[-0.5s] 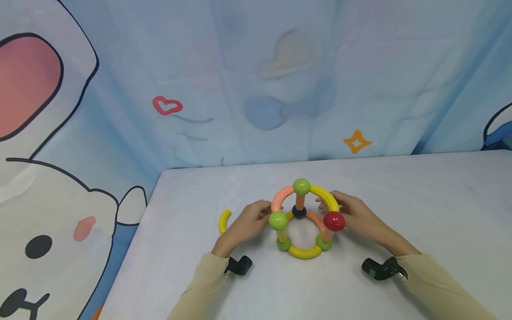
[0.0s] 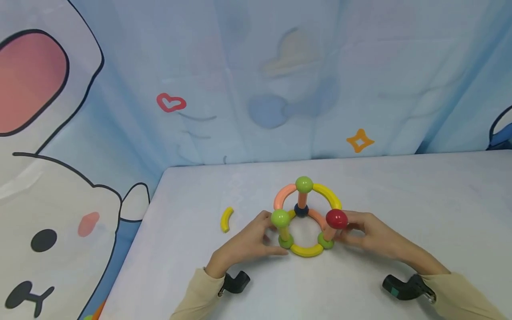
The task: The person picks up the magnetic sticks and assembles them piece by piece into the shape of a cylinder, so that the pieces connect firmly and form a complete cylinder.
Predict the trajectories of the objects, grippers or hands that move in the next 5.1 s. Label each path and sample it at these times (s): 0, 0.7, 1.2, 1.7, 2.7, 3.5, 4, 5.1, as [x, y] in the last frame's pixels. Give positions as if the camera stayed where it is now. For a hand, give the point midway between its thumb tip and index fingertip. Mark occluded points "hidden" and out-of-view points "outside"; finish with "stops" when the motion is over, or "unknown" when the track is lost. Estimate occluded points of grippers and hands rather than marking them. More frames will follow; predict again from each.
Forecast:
peach curved magnetic stick: [283, 193] [300, 183] [324, 183] [325, 185] [325, 184] [327, 184] stops
left hand: [300, 237] [299, 221] [309, 205] [312, 204] [307, 235] [306, 236] [299, 230] [249, 211]
right hand: [342, 233] [342, 242] [321, 242] [315, 246] [338, 226] [340, 227] [349, 194] [313, 179]

